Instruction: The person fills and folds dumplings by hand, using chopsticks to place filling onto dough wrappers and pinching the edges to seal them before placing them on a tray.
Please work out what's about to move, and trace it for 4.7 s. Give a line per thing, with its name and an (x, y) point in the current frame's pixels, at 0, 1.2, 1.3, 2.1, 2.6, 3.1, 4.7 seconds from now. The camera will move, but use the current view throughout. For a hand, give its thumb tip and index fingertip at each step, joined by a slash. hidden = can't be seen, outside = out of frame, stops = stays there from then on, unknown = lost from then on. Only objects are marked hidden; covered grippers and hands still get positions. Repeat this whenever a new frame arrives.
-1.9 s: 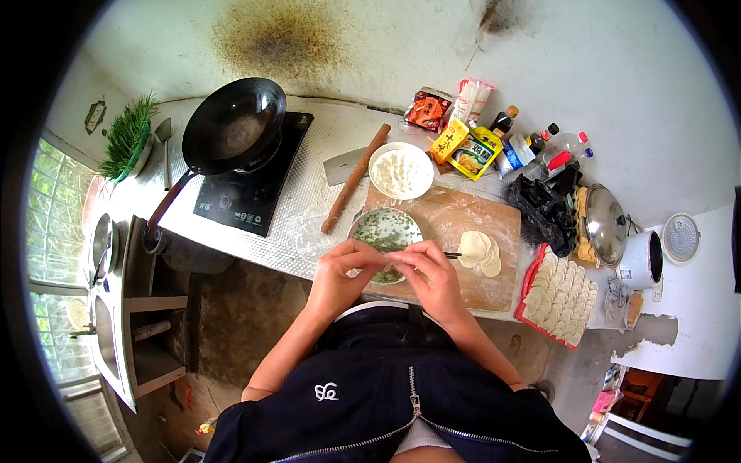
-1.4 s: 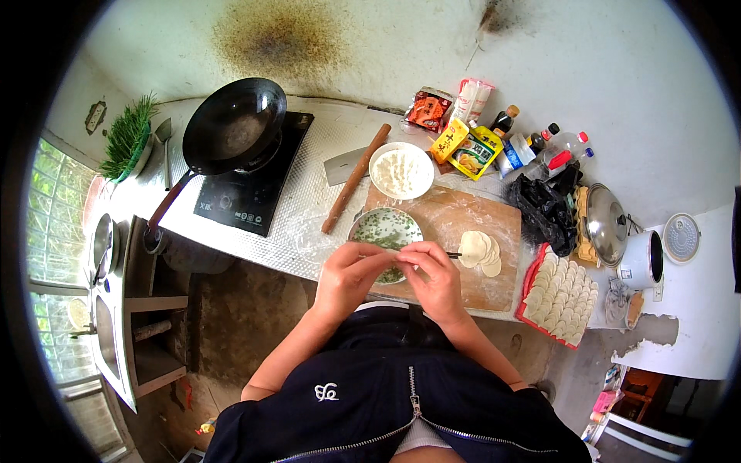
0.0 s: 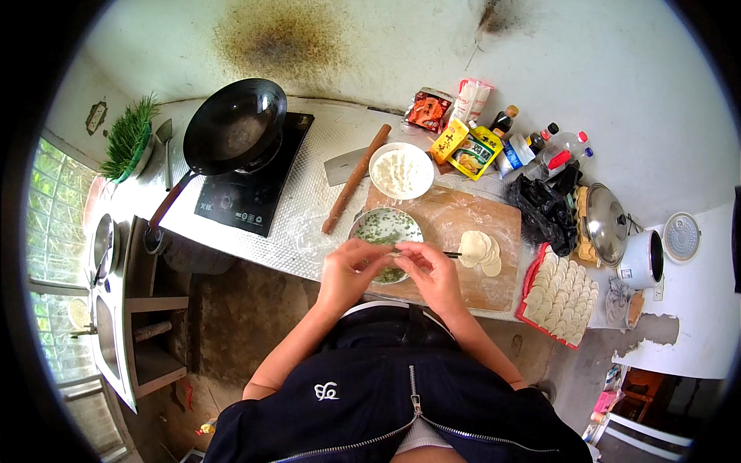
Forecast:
white folded dumpling: (393, 253) (343, 241) (342, 239) (407, 224) (451, 206) (443, 201) (442, 201)
left hand: (384, 262)/(386, 251) (334, 246)/(339, 237) (331, 246)/(335, 238) (390, 229)/(394, 227) (431, 207)/(433, 205) (423, 205)/(421, 200) (344, 254)/(344, 243)
right hand: (401, 259)/(402, 250) (400, 184)/(395, 180) (406, 181)/(403, 177) (446, 224)/(442, 219) (451, 213)/(451, 199) (447, 208)/(445, 201) (479, 252)/(484, 243)

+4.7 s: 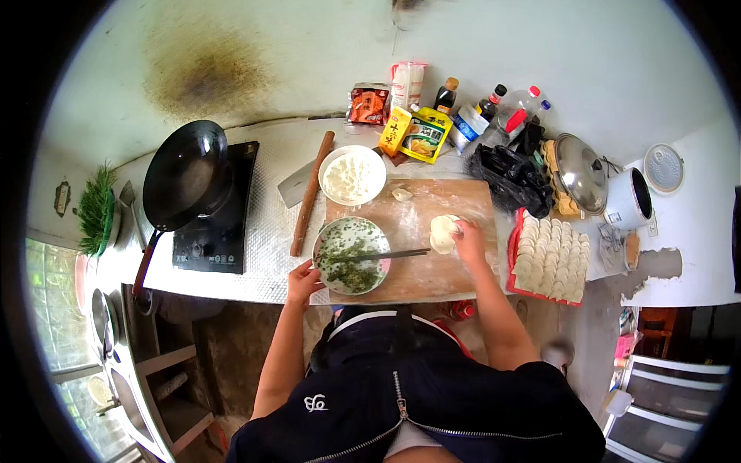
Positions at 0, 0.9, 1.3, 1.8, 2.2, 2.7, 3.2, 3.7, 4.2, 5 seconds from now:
round dumpling wrapper: (441, 229) (432, 223) (408, 226) (353, 246) (318, 249) (316, 260) (320, 261) (319, 265) (318, 266) (335, 269)
pair of black chopsticks: (383, 256) (383, 256) (383, 256) (385, 257) (376, 251) (374, 249) (400, 260) (417, 247) (406, 254) (401, 252)
left hand: (319, 271)/(318, 259) (311, 260)/(309, 250) (342, 255)/(344, 247) (356, 252)/(361, 245) (324, 253)/(322, 243) (322, 260)/(314, 252) (325, 260)/(317, 252) (320, 262)/(315, 254) (317, 265)/(315, 256) (322, 265)/(332, 258)
right hand: (454, 235)/(456, 224) (436, 222)/(435, 215) (415, 226)/(412, 218) (400, 259)/(401, 256) (395, 247)/(394, 241) (369, 256)/(366, 250) (381, 272)/(377, 265) (408, 256)/(403, 249) (392, 261)/(387, 255) (383, 265)/(378, 254)

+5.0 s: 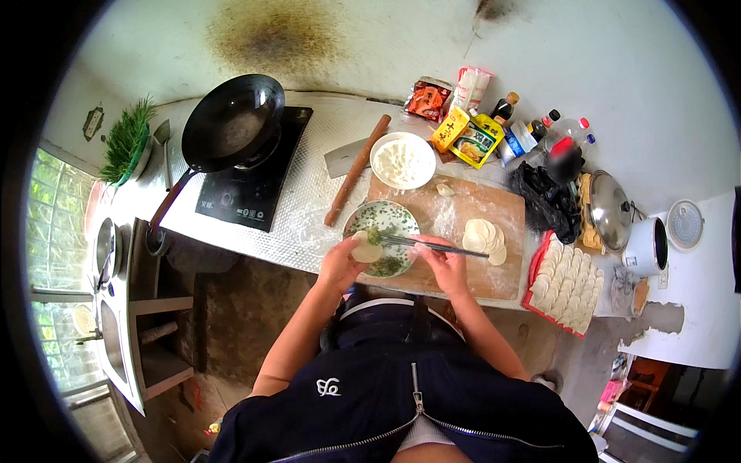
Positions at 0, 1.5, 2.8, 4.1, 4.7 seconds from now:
round dumpling wrapper: (366, 247) (373, 245) hidden (344, 242) (342, 242)
pair of black chopsticks: (432, 245) (431, 236) (423, 231) (436, 250) (438, 253)
right hand: (419, 250)/(416, 239) (433, 234)/(428, 229) (424, 230)/(422, 227) (424, 255)/(420, 249) (427, 254)/(424, 249)

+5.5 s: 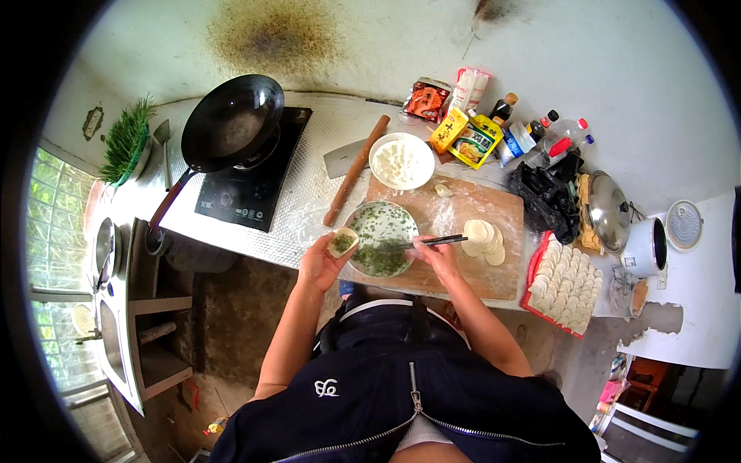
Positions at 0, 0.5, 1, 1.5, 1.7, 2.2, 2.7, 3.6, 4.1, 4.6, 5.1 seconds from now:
round dumpling wrapper: (343, 242) (344, 241) (368, 247) (385, 252) (394, 246) (393, 247) (383, 243) (392, 237) (394, 241) stops
pair of black chopsticks: (426, 242) (422, 240) (453, 239) stops
left hand: (328, 235)/(342, 233) (330, 233)/(344, 233) (354, 239)/(367, 237) (374, 241)/(390, 238) (392, 249)/(401, 242) (395, 250)/(399, 240) (381, 249)/(382, 238) (376, 244)/(379, 233) (378, 245)/(382, 238) (387, 251)/(388, 238) (384, 248)/(390, 238)
right hand: (418, 242)/(415, 239) (417, 240)/(418, 235) (405, 260)/(412, 260) (391, 256)/(390, 250) (398, 247)/(400, 242) (400, 245)/(403, 238) (396, 253)/(400, 229) (403, 247)/(401, 237) stops

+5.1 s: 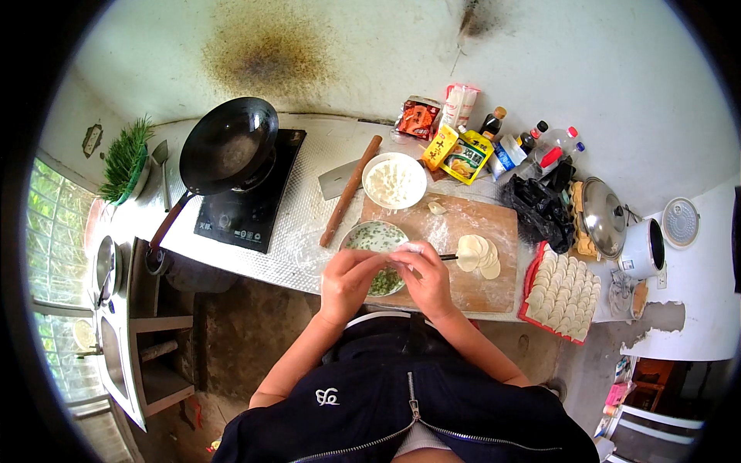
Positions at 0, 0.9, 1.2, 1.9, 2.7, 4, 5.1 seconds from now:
round dumpling wrapper: (389, 260) (396, 254) (445, 215) (437, 218) stops
round dumpling wrapper: hidden hidden hidden (468, 249) (472, 246) (336, 261) (335, 269)
pair of black chopsticks: (445, 257) (445, 257) (445, 257) (445, 257) (445, 257) (410, 251) (424, 275)
left hand: (377, 268)/(382, 258) (387, 268)/(386, 240) (383, 266)/(368, 228) (381, 263)/(374, 237) (376, 265)/(374, 241) (331, 249)/(341, 246) (332, 264)/(338, 254)
right hand: (397, 263)/(395, 255) (412, 253)/(410, 248) (452, 216)/(453, 212) (472, 246)/(471, 239) (479, 253)/(482, 249) (414, 253)/(415, 248) (424, 273)/(419, 267)

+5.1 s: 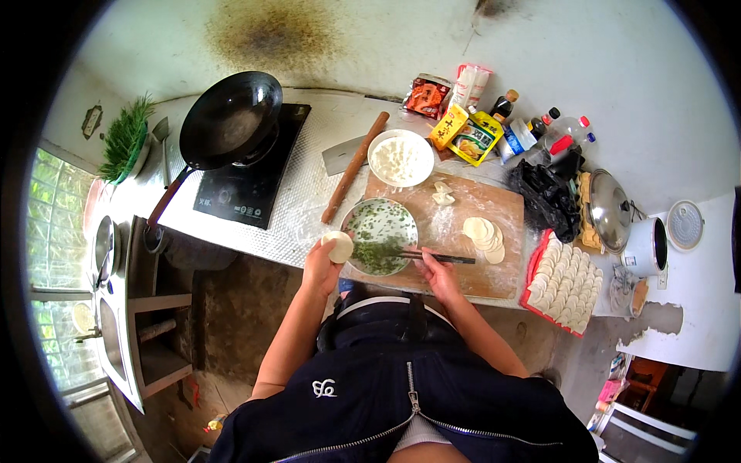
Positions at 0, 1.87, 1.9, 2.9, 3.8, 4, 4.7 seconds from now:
round dumpling wrapper: (337, 247) (366, 239) (366, 239) (358, 242) (369, 253) stops
pair of black chopsticks: (431, 256) (427, 258) (431, 248) (435, 241) (429, 237) stops
left hand: (334, 241)/(340, 232) (350, 229)/(368, 225) (351, 229)/(368, 224) (346, 233)/(361, 231) (358, 241)/(376, 241) stops
right hand: (428, 254)/(422, 248) (419, 258)/(414, 248) (423, 253)/(419, 241) (427, 242)/(423, 233) (429, 236)/(424, 232) (431, 234)/(425, 230) (438, 233)/(431, 231)

